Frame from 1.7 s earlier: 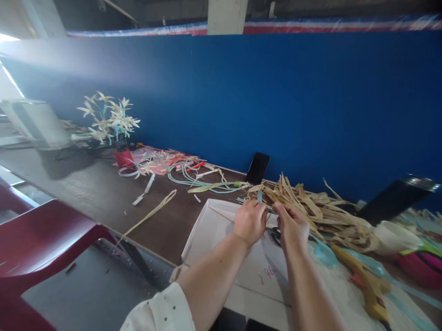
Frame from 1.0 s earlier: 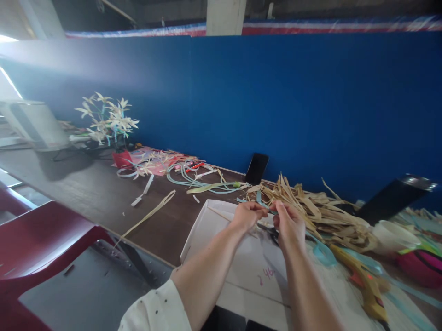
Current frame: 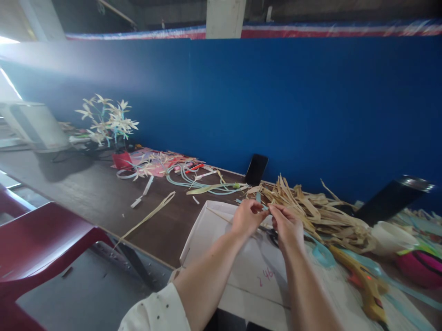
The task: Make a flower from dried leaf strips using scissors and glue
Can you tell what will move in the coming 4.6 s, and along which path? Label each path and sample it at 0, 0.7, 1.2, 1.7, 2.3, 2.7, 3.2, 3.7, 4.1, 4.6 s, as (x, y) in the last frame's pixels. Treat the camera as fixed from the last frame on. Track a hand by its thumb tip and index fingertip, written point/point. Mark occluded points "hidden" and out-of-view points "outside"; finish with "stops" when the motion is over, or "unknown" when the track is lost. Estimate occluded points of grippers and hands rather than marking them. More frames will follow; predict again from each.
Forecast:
left hand: (269, 212)/(263, 211) (264, 213)/(264, 214) (262, 209)/(261, 211) (263, 207)/(261, 209) (261, 202)/(257, 204) (263, 205)/(259, 207) (264, 206)/(260, 208) stops
right hand: (272, 205)/(269, 205) (269, 206)/(268, 206) (281, 203)/(279, 202) (270, 205)/(270, 201) (296, 203)/(290, 202) (282, 202)/(273, 203) (270, 209)/(268, 209) (269, 209)/(267, 210) (268, 209)/(267, 212) (267, 208)/(268, 208)

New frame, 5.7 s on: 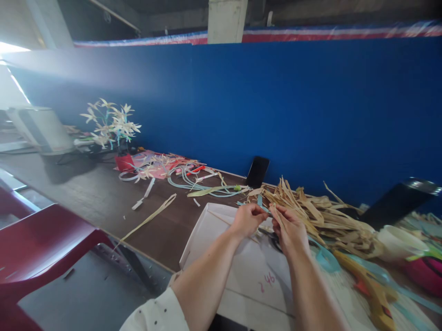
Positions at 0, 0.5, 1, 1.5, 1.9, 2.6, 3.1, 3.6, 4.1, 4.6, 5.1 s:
right hand: (272, 208)/(271, 204) (275, 207)/(274, 205) (278, 206)/(277, 208) (278, 207)/(279, 210) (276, 208)/(274, 205) (278, 207)/(275, 207) (277, 207)/(274, 206) (273, 210)/(272, 205) stops

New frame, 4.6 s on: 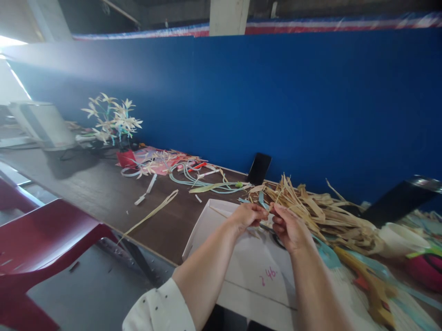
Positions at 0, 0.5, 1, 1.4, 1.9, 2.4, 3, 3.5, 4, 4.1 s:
left hand: (272, 214)/(267, 215) (272, 214)/(267, 215) (272, 215)/(270, 215) (270, 215)/(268, 215) (272, 214)/(268, 215) (267, 204)/(264, 206) (265, 204)/(261, 207) stops
right hand: (275, 206)/(273, 204) (272, 206)/(272, 203) (274, 206)/(275, 205) (273, 206)/(274, 203) (272, 206)/(271, 203) (270, 207)/(269, 207) (262, 212)/(260, 212) stops

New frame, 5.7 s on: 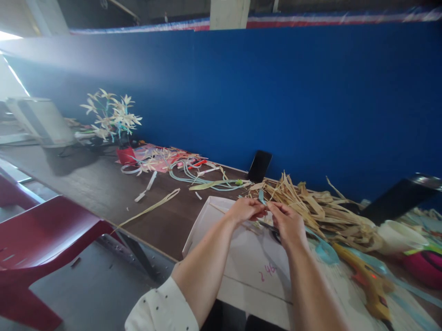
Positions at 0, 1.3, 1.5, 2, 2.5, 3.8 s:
left hand: (268, 206)/(267, 211) (272, 213)/(269, 213) (272, 213)/(269, 213) (272, 213)/(269, 215) (274, 213)/(270, 216) (264, 201)/(263, 202)
right hand: (270, 203)/(268, 203) (273, 202)/(271, 202) (273, 202)/(271, 202) (272, 202)/(271, 202) (272, 203)/(271, 202) (262, 208)/(259, 209)

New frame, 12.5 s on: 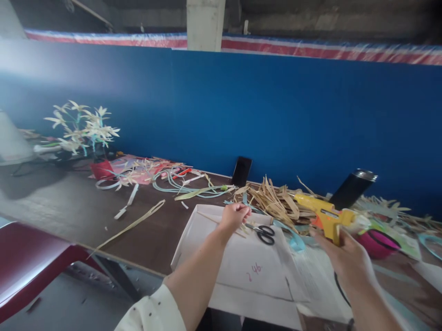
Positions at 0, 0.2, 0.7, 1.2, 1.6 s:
small dried leaf strip piece: (247, 213) (248, 211) (244, 208) (242, 202) (242, 201)
yellow hot glue gun: (326, 213) (303, 205) (276, 198) (270, 205) (266, 208)
left hand: (248, 209)/(250, 212) (248, 206)/(249, 209) (246, 201)/(245, 204) (243, 200)/(243, 202) (241, 201)/(243, 203)
right hand: (313, 230)/(316, 228) (296, 223)/(299, 221) (269, 212)/(270, 208) (265, 217)/(264, 213) (261, 219)/(261, 216)

